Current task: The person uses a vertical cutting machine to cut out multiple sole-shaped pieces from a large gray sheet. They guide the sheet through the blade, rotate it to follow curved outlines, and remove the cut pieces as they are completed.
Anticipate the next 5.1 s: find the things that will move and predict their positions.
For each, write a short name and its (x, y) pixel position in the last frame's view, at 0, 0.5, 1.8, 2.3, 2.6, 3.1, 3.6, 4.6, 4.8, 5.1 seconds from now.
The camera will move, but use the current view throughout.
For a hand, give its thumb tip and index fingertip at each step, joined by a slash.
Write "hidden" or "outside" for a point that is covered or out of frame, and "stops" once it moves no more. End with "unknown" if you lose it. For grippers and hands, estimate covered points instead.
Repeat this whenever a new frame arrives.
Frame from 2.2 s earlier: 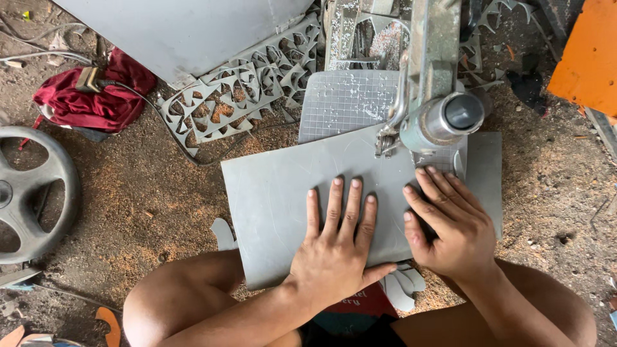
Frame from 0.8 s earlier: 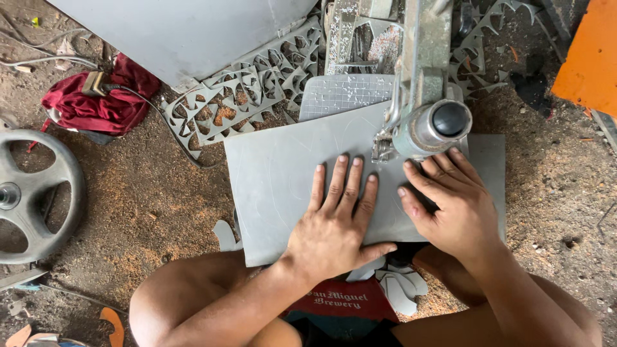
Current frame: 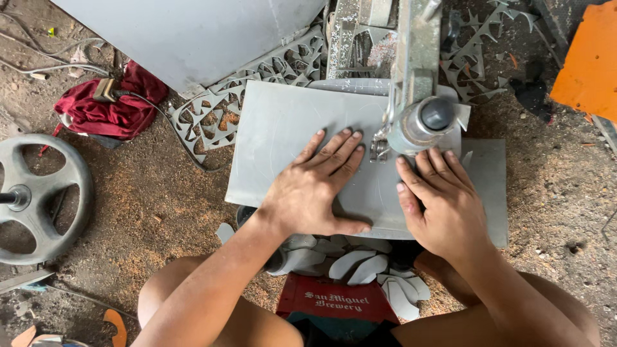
large gray plastic sheet: (345, 157) (344, 149) (350, 114) (348, 110) (350, 105) (363, 97) (365, 92) (395, 83) (403, 82) (413, 79)
left hand: (367, 227)/(356, 146) (358, 216)/(359, 131) (362, 191)/(360, 109) (359, 180)/(364, 100) (357, 175)/(364, 97) (352, 177)/(326, 137) (359, 181)/(332, 140) (355, 155)/(340, 113) (353, 151)/(344, 111) (352, 140)/(350, 104)
right hand: (403, 185)/(402, 159) (400, 175)/(398, 149) (402, 155)/(405, 134) (405, 153)/(409, 122) (406, 154)/(420, 110) (404, 188)/(398, 138) (415, 187)/(405, 152) (398, 188)/(410, 145) (397, 185)/(411, 144) (393, 184)/(407, 138)

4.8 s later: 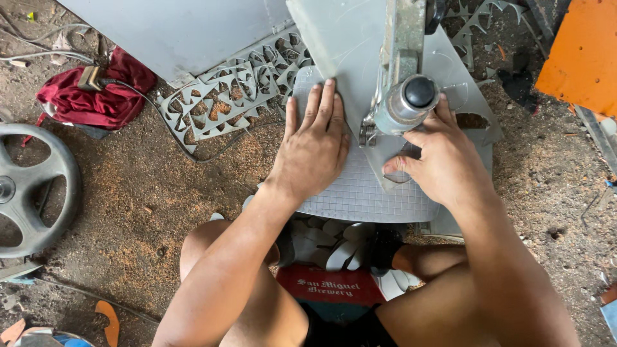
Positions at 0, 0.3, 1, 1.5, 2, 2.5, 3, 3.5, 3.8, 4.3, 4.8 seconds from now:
large gray plastic sheet: (391, 67) (401, 64) (423, 72) (432, 80) (456, 114) (466, 122) (468, 146) (464, 148) (464, 140) (464, 132) (465, 109)
left hand: (343, 137)/(334, 97) (342, 126)/(340, 90) (350, 113)/(358, 80) (359, 177)/(340, 126) (362, 184)/(346, 133) (352, 165)/(347, 123) (345, 174)/(337, 148) (349, 180)/(338, 145) (348, 172)/(341, 136) (350, 161)/(343, 127) (349, 142)/(347, 102)
right hand: (386, 170)/(400, 130) (382, 169)/(396, 124) (372, 170)/(400, 112) (373, 170)/(391, 98) (363, 160)/(419, 104) (395, 177)/(412, 103) (384, 174)/(421, 129) (381, 171)/(416, 127) (381, 165)/(413, 120) (382, 153)/(414, 110) (391, 145)/(406, 96)

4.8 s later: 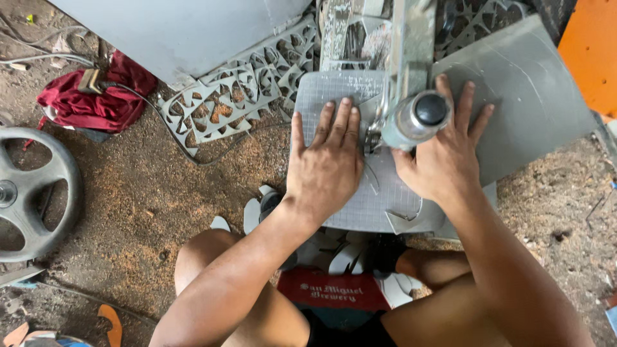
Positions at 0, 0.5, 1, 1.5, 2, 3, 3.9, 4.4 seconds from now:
large gray plastic sheet: (472, 116) (437, 82) (378, 100) (336, 124) (337, 139) (336, 127) (337, 106) (333, 105)
left hand: (354, 149)/(351, 109) (358, 163)/(325, 133) (354, 251)/(357, 230) (345, 203)/(342, 145) (358, 208)/(339, 161) (361, 195)/(342, 149) (357, 179)/(347, 128) (361, 175)/(344, 126)
right hand: (396, 151)/(412, 102) (498, 111)/(504, 133) (386, 209)/(390, 197) (388, 212)/(384, 198) (397, 212)/(400, 204) (394, 201)/(402, 192) (389, 181)/(403, 174) (395, 174)/(399, 162)

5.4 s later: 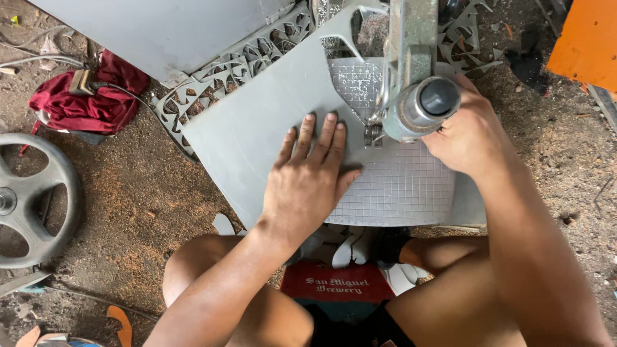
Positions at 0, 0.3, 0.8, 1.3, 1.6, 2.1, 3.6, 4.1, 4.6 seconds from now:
large gray plastic sheet: (307, 130) (307, 130) (304, 131) (305, 129) (306, 140) (320, 176) (373, 204) (370, 202) (372, 194)
left hand: (357, 174)/(338, 127) (366, 175)/(339, 122) (367, 166)/(336, 116) (377, 167)/(340, 111) (349, 172)/(343, 115) (362, 208)/(331, 127) (369, 242)/(343, 168) (356, 230)/(348, 185) (352, 220)/(348, 174)
right hand: (416, 122)/(410, 111) (413, 114)/(415, 109) (417, 100)/(413, 101) (407, 98)/(408, 93) (397, 91)/(394, 77) (410, 139)/(409, 127) (416, 200)/(426, 175) (418, 196)/(427, 182) (420, 190)/(427, 184)

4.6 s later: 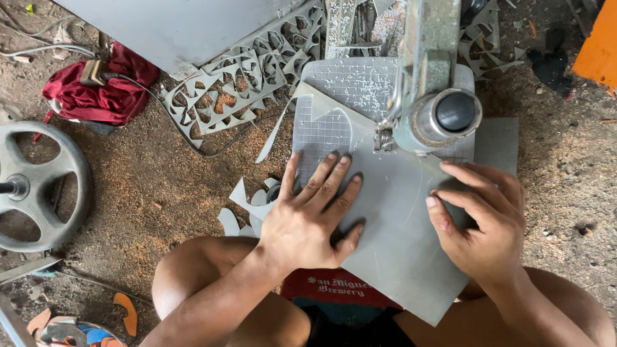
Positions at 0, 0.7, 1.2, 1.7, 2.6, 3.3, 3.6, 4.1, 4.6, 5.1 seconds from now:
large gray plastic sheet: (380, 200) (381, 187) (381, 182) (378, 172) (377, 156) (387, 158) (387, 158) (386, 160) (384, 157) (385, 149)
left hand: (358, 226)/(356, 179) (358, 213)/(358, 167) (355, 206)/(357, 160) (358, 194)/(360, 148) (367, 180)/(359, 129) (388, 177)/(356, 124) (389, 180)/(357, 126) (332, 229)/(339, 167) (350, 228)/(344, 170) (353, 220)/(347, 160)
right hand: (431, 198)/(439, 193) (439, 185)/(445, 185) (440, 180)/(448, 182) (443, 165)/(452, 167) (461, 128)/(472, 131) (606, 127)/(567, 181) (535, 157)/(524, 187) (394, 236)/(406, 191) (409, 227)/(418, 185) (410, 218)/(421, 177)

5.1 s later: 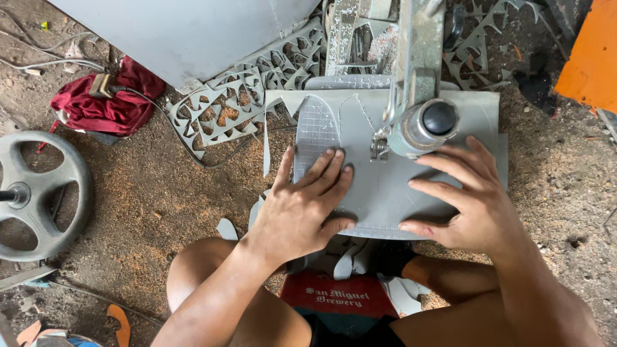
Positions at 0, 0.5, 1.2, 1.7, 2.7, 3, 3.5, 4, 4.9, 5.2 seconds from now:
large gray plastic sheet: (382, 160) (383, 150) (382, 138) (383, 130) (373, 120) (370, 119) (359, 112) (347, 111) (327, 119) (321, 127)
left hand: (351, 227)/(346, 169) (351, 220)/(348, 159) (354, 208)/(352, 148) (356, 200)/(353, 141) (370, 192)/(349, 134) (345, 179)/(343, 134) (340, 178)/(336, 136) (347, 171)/(336, 141) (351, 175)/(346, 139) (358, 178)/(364, 137)
right hand: (405, 225)/(415, 186) (405, 219)/(415, 179) (407, 211)/(417, 163) (410, 203)/(418, 159) (419, 163)/(428, 129) (429, 148)/(434, 123) (447, 113)/(447, 106) (440, 97)/(445, 101) (421, 75)/(428, 74) (382, 74)/(404, 70)

